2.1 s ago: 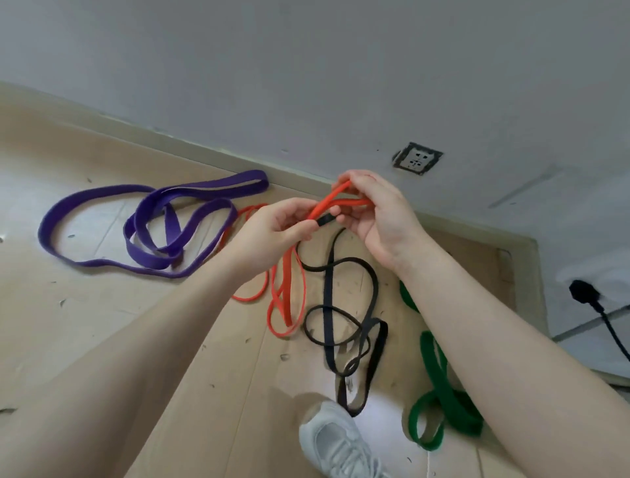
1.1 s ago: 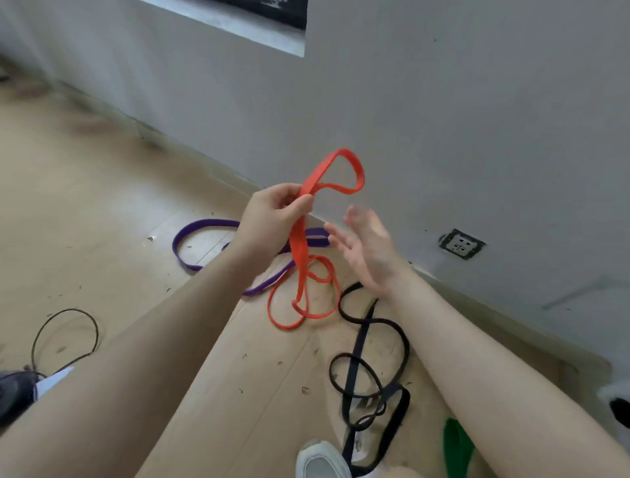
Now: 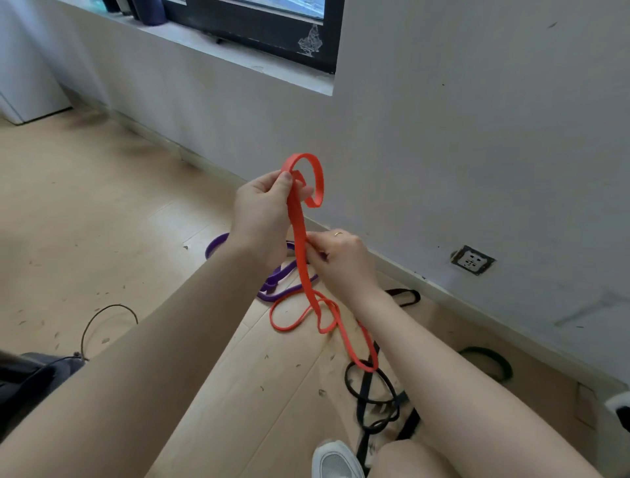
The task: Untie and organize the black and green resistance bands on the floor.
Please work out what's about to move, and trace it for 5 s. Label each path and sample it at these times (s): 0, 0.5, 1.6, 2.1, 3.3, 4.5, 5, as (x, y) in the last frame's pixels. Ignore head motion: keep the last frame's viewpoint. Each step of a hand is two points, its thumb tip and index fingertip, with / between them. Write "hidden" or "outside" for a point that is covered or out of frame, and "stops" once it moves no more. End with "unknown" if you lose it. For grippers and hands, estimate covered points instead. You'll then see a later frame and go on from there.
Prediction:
orange resistance band: (302, 256) (285, 280) (297, 301) (316, 290) (306, 268) (334, 266) (297, 271)
left hand: (285, 175)/(300, 177) (260, 199)/(267, 195) (311, 242)/(318, 237) (330, 219)/(335, 217) (298, 200)/(316, 216) (327, 180)/(336, 181) (297, 175)/(304, 188)
right hand: (302, 236)/(299, 242) (273, 271)/(272, 265) (319, 224)/(308, 229) (336, 208)/(326, 211) (298, 204)/(301, 197) (324, 172)/(305, 162) (306, 218)/(295, 211)

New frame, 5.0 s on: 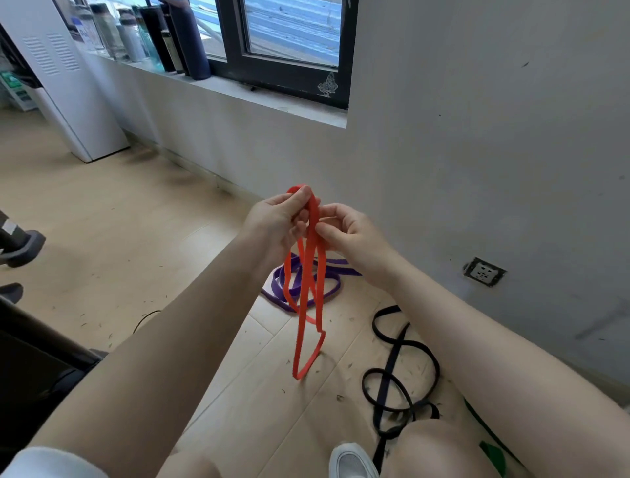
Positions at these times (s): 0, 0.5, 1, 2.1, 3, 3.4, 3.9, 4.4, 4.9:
orange resistance band: (309, 264) (320, 262) (304, 198) (304, 206) (319, 263) (309, 252) (313, 272) (321, 246) (316, 272)
left hand: (309, 190)/(314, 199) (287, 174)/(293, 180) (256, 157)/(257, 164) (304, 217)/(316, 222) (318, 215)/(327, 213) (319, 260)/(325, 260) (303, 254)/(311, 246) (322, 253)/(335, 251) (301, 243)/(314, 243)
right hand: (316, 222)/(308, 218) (307, 211)/(298, 210) (313, 211)/(313, 211) (321, 179)/(316, 176) (322, 175)/(314, 170) (347, 165)/(347, 157) (332, 172)/(328, 164) (319, 168)/(311, 162) (329, 167)/(319, 157)

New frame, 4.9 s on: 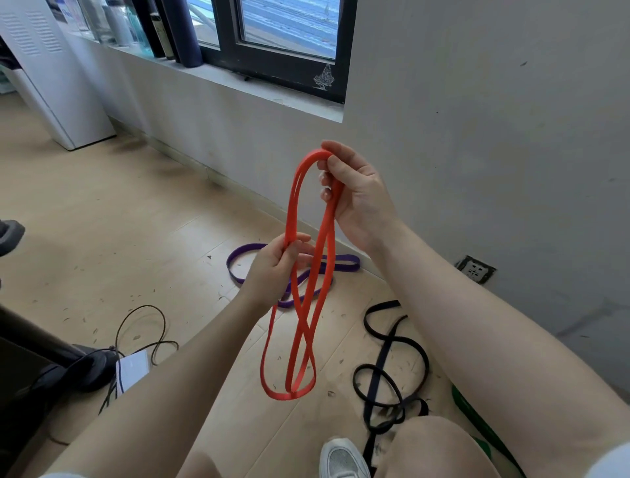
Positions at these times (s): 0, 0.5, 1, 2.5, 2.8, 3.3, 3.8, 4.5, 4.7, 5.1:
orange resistance band: (313, 268) (313, 237) (303, 264) (291, 284) (295, 262) (290, 243) (306, 244) outside outside hidden
left hand: (298, 238)/(310, 238) (310, 233)/(319, 233) (304, 246)/(314, 241) (294, 243)/(310, 253) (295, 271)/(302, 260) (293, 244)/(299, 241) (306, 202)/(309, 205) outside outside unknown
right hand: (329, 161)/(318, 150) (310, 165)/(297, 150) (306, 175)/(290, 161) (286, 222)/(282, 228) (299, 227)/(300, 235) (304, 217)/(311, 227) (312, 208)/(300, 194) outside outside unknown

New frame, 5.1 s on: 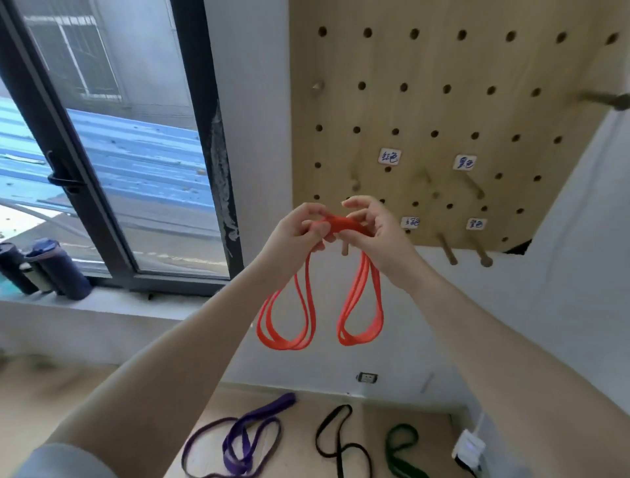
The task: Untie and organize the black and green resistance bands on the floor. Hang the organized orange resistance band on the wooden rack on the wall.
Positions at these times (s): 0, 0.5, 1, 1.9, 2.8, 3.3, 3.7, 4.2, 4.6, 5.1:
orange resistance band: (330, 237) (351, 183) (362, 170) (343, 212) (344, 214) (342, 203) (333, 223) hidden hidden hidden
black resistance band: (340, 443) (340, 443) (340, 443) (340, 443) (340, 443) (340, 443) (340, 443) (340, 443) (340, 443) (348, 475)
left hand: (328, 222)/(333, 215) (341, 181)/(350, 168) (347, 161)/(354, 155) (339, 196)/(344, 195) (337, 201)/(332, 189) (330, 221)/(326, 198) (331, 331)/(336, 322) (316, 447)/(321, 443) outside (340, 470)/(344, 468)
right hand: (335, 230)/(338, 207) (359, 180)/(357, 170) (366, 166)/(366, 157) (349, 200)/(351, 191) (347, 205)/(358, 200) (349, 229)/(353, 227) (361, 342)/(355, 343) (353, 456)/(349, 460) outside outside/(367, 477)

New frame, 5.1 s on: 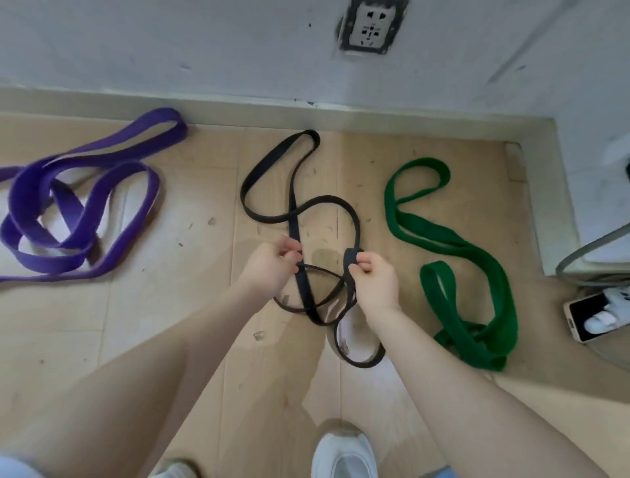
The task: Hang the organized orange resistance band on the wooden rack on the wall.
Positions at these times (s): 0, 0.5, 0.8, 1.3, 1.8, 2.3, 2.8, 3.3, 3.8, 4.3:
black resistance band: (310, 246) (291, 236) (270, 233) (264, 235) (255, 240) (215, 213) (255, 232) (254, 225) (210, 233) (225, 230)
left hand: (294, 248)/(303, 243) (284, 220)/(302, 209) (241, 211)/(269, 193) (240, 221)/(252, 199) (236, 232)/(243, 216) (97, 134)/(122, 136) (213, 225)/(236, 218) (246, 247)/(234, 198) (156, 180)/(165, 175) (143, 177)/(198, 188)
right hand: (354, 265)/(353, 253) (294, 243)/(315, 205) (278, 228)/(262, 211) (256, 206)/(250, 185) (243, 211)/(226, 188) (228, 260)/(227, 249) (202, 189)/(226, 168) (245, 182)/(237, 186) (203, 244)/(199, 229) (157, 184)/(133, 176)

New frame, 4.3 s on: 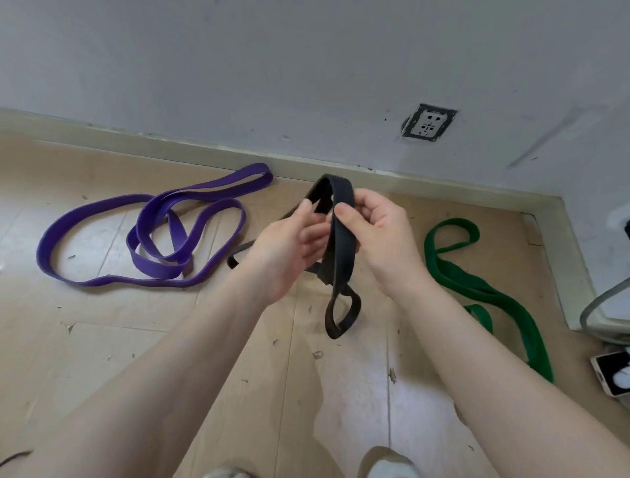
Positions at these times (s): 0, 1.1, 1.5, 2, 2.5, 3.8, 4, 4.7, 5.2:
black resistance band: (340, 246) (330, 202) (375, 117) (407, 48) outside (493, 86) (486, 86) (442, 25) (383, 104)
left hand: (310, 202)/(331, 215) (292, 123)/(329, 139) (374, 76)/(372, 67) outside/(411, 5) outside outside outside outside (330, 1)/(345, 7)
right hand: (333, 205)/(328, 198) (320, 144)/(307, 139) outside outside outside outside outside/(479, 0) outside/(615, 55) (580, 148)/(586, 142)

